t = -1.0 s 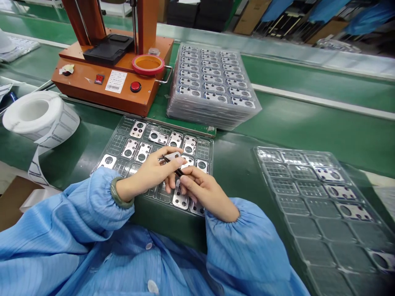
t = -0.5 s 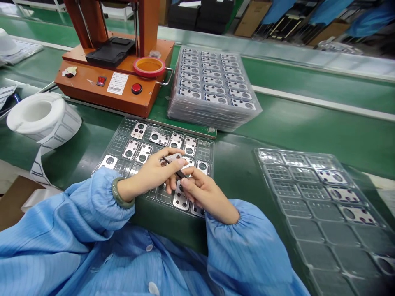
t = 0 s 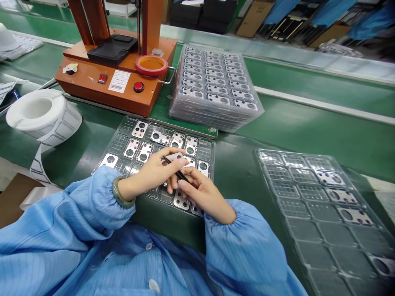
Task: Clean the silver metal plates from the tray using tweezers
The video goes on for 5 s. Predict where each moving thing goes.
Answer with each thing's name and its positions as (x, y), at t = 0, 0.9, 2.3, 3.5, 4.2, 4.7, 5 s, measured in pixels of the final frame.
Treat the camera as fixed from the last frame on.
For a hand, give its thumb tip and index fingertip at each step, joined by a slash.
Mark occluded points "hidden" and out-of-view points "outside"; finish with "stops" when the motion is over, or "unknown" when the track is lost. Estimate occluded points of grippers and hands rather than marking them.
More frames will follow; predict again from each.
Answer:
black tweezers: (180, 174) (182, 180) (179, 174) (183, 168) (186, 171) (189, 172) (189, 174)
left hand: (188, 161)/(187, 154) (189, 161)/(187, 155) (185, 159)/(186, 153) (189, 159)/(189, 157) (185, 155)/(193, 157) (182, 153)/(192, 155) (186, 158)/(192, 160)
right hand: (179, 178)/(177, 181) (182, 175)/(176, 190) (177, 181)/(177, 182) (188, 170)/(181, 186) (194, 169)/(184, 186) (196, 167)/(186, 187) (192, 165)/(187, 193)

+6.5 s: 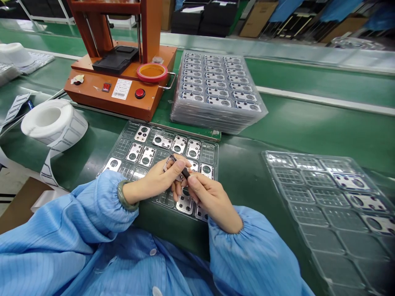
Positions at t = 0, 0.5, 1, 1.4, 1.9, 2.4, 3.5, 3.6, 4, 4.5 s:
black tweezers: (185, 173) (187, 176) (186, 178) (187, 176) (185, 174) (186, 176) (187, 180) (188, 180) (183, 175) (186, 178)
left hand: (186, 160)/(189, 167) (186, 162)/(191, 168) (189, 163)/(194, 172) (186, 159)/(188, 171) (188, 158)/(190, 175) (188, 159)/(188, 179) (188, 158)/(189, 173) stops
right hand: (188, 176)/(184, 189) (187, 182)/(181, 194) (185, 185)/(185, 201) (181, 179)/(183, 188) (188, 176)/(187, 194) (190, 173)/(187, 196) (188, 172)/(182, 195) (188, 171)/(181, 193) (185, 177)/(183, 192) (189, 174)/(180, 190)

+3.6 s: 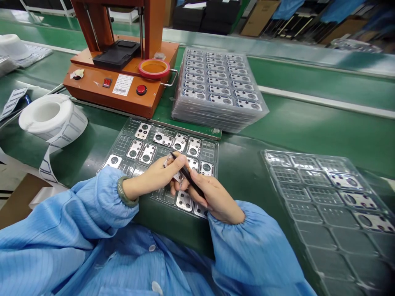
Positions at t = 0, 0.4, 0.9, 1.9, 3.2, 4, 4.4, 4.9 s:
black tweezers: (189, 178) (184, 172) (187, 175) (186, 174) (186, 176) (197, 176) (199, 161) (191, 171)
silver metal plate with holes: (175, 168) (175, 168) (174, 169) (175, 169) (176, 170) (175, 169) (172, 166) (165, 158)
left hand: (189, 155)/(189, 169) (189, 153)/(188, 169) (189, 154)/(189, 170) (190, 154)/(189, 171) (191, 155)/(190, 173) (190, 154)/(188, 174) (185, 153)/(185, 160) (181, 155)/(179, 155)
right hand: (190, 168)/(182, 190) (186, 174)/(184, 189) (191, 171)/(181, 187) (189, 174)/(185, 193) (189, 176)/(185, 193) (199, 172)/(192, 191) (200, 165)/(189, 172) (187, 173)/(183, 171)

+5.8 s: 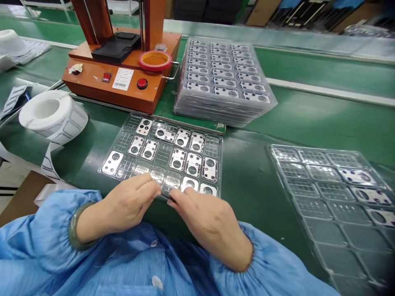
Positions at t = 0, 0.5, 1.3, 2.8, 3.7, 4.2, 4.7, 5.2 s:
black tweezers: (169, 197) (163, 183) (156, 166) (166, 177) (166, 172) (183, 171) (188, 163) (188, 162)
silver metal plate with holes: hidden hidden hidden hidden hidden (146, 172) (165, 164) (163, 163)
left hand: (156, 191)/(156, 198) (111, 198)/(111, 208) (20, 196)/(26, 190) (149, 174)/(151, 170) (63, 198)/(58, 203) (134, 142)/(160, 149) (173, 164)/(177, 160) (172, 164)/(174, 158)
right hand: (173, 199)/(173, 199) (135, 199)/(131, 194) (153, 170)/(155, 164) (160, 179)/(158, 173) (160, 174)/(160, 168) (166, 172)/(168, 163) (174, 161)/(171, 163) (182, 162)/(178, 150)

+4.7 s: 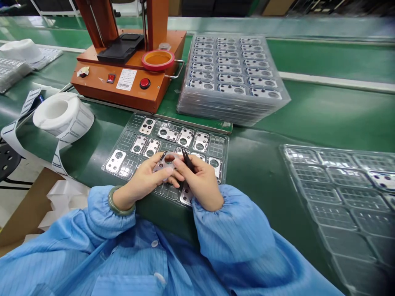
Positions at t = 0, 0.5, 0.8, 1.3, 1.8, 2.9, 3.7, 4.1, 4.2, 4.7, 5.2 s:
black tweezers: (188, 162) (189, 161) (177, 166) (174, 166) (175, 165) (174, 166) (179, 167) (174, 169) (173, 166) (178, 165) (176, 166)
left hand: (173, 162)/(178, 159) (172, 163)/(175, 157) (170, 161)/(174, 151) (170, 163)/(174, 153) (169, 161)/(173, 152) (169, 162)/(173, 152) (167, 158)/(172, 151) (166, 160)/(172, 151) (166, 159)/(172, 150) stops
right hand: (173, 160)/(171, 162) (183, 161)/(179, 149) (176, 168)/(172, 159) (176, 168)/(169, 160) (176, 168)/(172, 159) (175, 168)/(170, 162) (173, 168)/(174, 161) (173, 161)/(173, 179) (174, 161)/(173, 175) (176, 167)/(172, 166) (175, 169)/(171, 164)

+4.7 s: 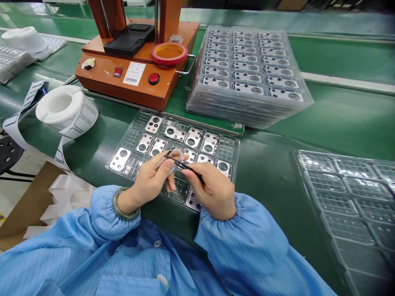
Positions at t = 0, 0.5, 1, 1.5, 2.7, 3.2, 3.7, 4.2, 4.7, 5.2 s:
right hand: (185, 170)/(181, 169) (183, 172)/(180, 167) (182, 168)/(183, 174) (178, 170)/(181, 176) (188, 165)/(183, 169) (190, 164)/(180, 174) (189, 164)/(181, 179) (193, 162)/(181, 179) (189, 166)/(187, 176) (190, 171)/(184, 175)

